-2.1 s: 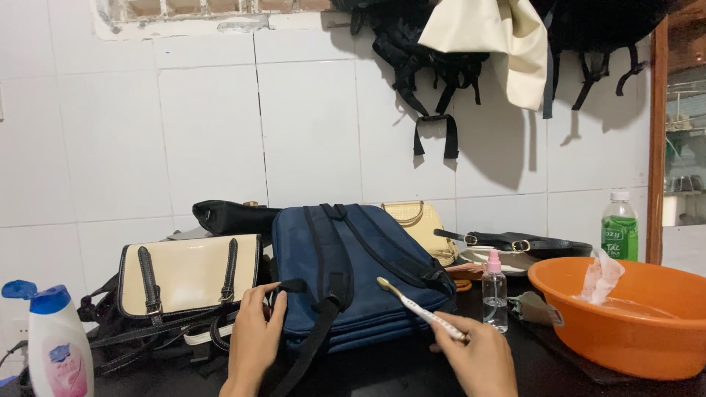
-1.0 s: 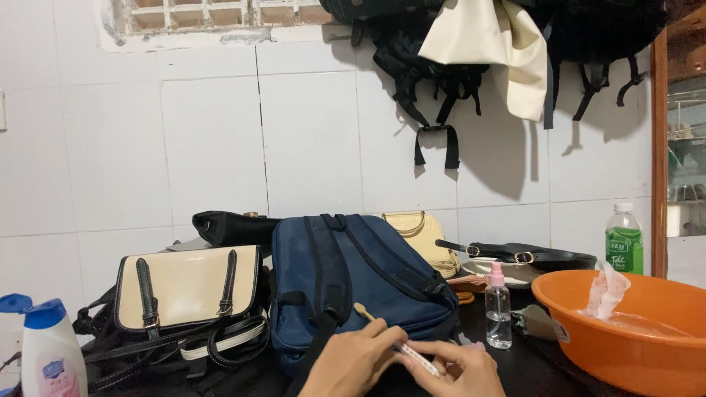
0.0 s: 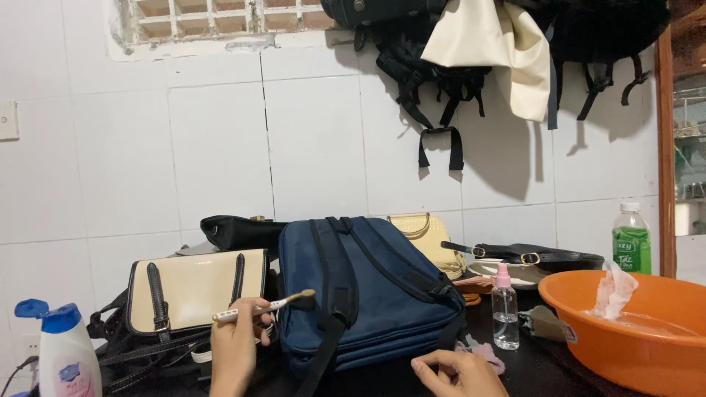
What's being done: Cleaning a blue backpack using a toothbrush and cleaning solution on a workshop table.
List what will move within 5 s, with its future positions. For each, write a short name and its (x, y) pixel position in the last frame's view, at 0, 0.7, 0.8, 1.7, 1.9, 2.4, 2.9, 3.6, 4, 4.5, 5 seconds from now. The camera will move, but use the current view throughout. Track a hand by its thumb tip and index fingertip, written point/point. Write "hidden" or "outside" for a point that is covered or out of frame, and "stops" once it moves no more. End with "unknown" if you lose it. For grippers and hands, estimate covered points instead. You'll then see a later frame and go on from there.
white toothbrush: (265, 308) (261, 304) (267, 305) (276, 343) (296, 356) (322, 368) (268, 298) (258, 335) (255, 342) (277, 298) (294, 295)
left hand: (248, 303)/(270, 309) (244, 302)/(265, 305) (250, 304)/(271, 307) (254, 340)/(279, 353) (277, 359)/(303, 363) (313, 369)/(337, 373) (251, 293)/(276, 297) (240, 338)/(266, 337) (236, 351)/(264, 346) (264, 289)/(285, 301) (283, 295)/(304, 299)
right hand: (414, 364)/(415, 376) (354, 365)/(342, 338) (331, 357)/(317, 321) (426, 315)/(428, 313) (420, 320)/(421, 316) (420, 320)/(420, 319) (419, 321)/(418, 321) (418, 323)/(416, 323) (418, 324)/(417, 325) (415, 328)/(413, 328) (407, 323)/(409, 319)

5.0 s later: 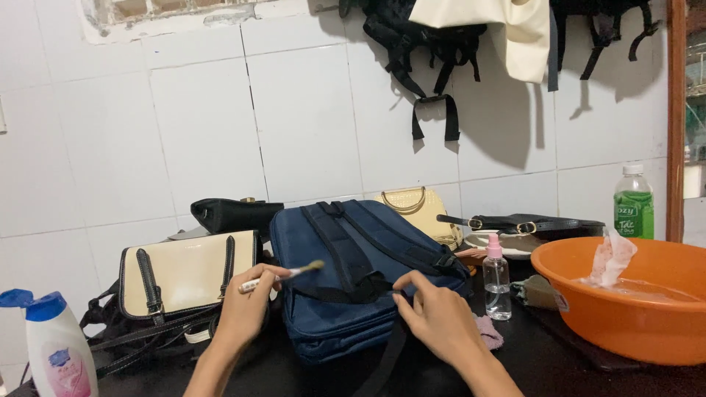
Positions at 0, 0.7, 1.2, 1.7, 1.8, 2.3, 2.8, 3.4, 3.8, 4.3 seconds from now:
white toothbrush: (281, 276) (290, 268) (281, 263) (286, 268) (293, 273) (284, 266) (277, 261) (290, 273) (289, 271) (280, 266)
left hand: (270, 275)/(293, 279) (278, 257)/(297, 269) (265, 261)/(283, 262) (272, 254)/(289, 272) (279, 257)/(300, 267) (264, 255)/(285, 265) (259, 255)/(279, 258) (273, 257)/(298, 266) (273, 260)/(296, 267) (257, 260)/(282, 261)

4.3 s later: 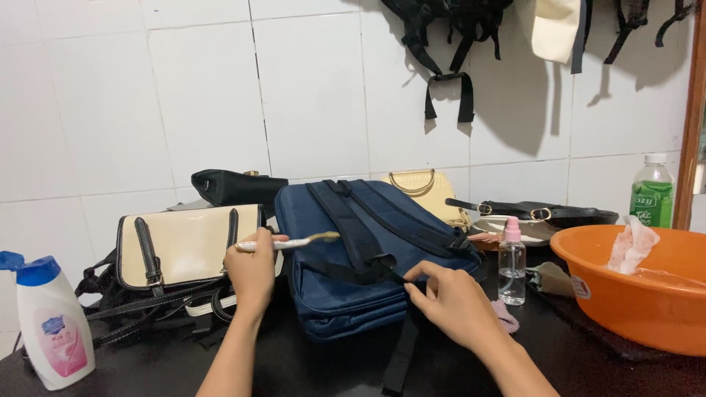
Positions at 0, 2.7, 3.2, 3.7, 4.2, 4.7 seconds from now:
white toothbrush: (288, 243) (266, 229) (270, 226) (263, 229) (271, 236) (279, 247)
left hand: (264, 235)/(289, 238) (248, 216)/(267, 226) (254, 213)/(273, 226) (243, 217)/(264, 227) (250, 228)/(260, 250) (257, 230)/(276, 240)

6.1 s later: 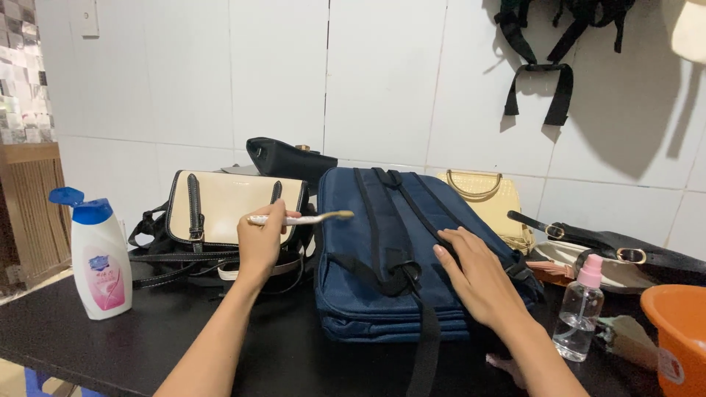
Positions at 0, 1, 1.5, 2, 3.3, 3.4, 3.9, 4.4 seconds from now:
white toothbrush: (300, 219) (294, 220) (278, 214) (296, 225) (341, 238) (321, 233) (341, 239) (340, 236)
left hand: (281, 206)/(301, 218) (275, 205)/(292, 213) (260, 203)/(279, 208) (282, 208)/(296, 216) (325, 216)/(334, 230) (307, 210)/(317, 222) (327, 215)/(334, 229) (325, 216)/(333, 227)

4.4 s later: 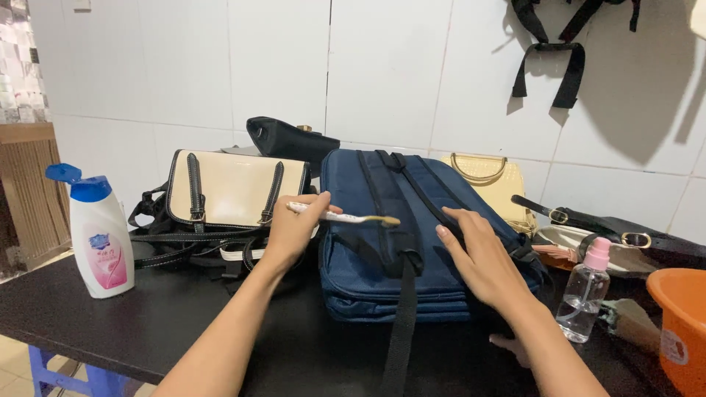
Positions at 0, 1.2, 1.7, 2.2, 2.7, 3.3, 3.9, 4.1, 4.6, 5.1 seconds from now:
white toothbrush: (343, 217) (333, 210) (308, 201) (305, 206) (337, 217) (345, 220) (338, 207) (332, 213) (342, 208) (317, 197)
left hand: (328, 197)/(336, 208) (321, 195)/(329, 207) (295, 187)/(311, 197) (288, 185)/(305, 198) (322, 193)/(334, 210) (330, 198)/(339, 215) (332, 198)/(335, 210) (316, 194)/(328, 210) (331, 201)/(341, 210) (310, 193)/(316, 203)

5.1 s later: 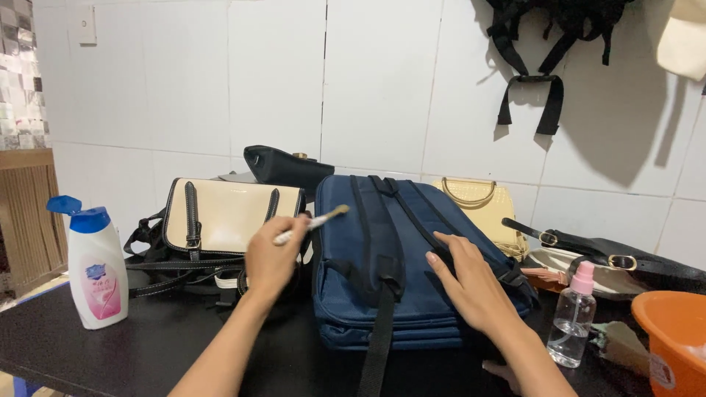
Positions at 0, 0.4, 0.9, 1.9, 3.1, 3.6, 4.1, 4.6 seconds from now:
white toothbrush: (311, 224) (307, 223) (318, 224) (304, 224) (327, 237) (324, 236) (315, 236) (297, 232)
left hand: (304, 220)/(310, 230) (297, 216)/(309, 227) (315, 219)/(315, 231) (295, 213)/(305, 224) (312, 222)/(327, 233) (309, 221)/(326, 233) (297, 221)/(314, 231) (276, 216)/(298, 227)

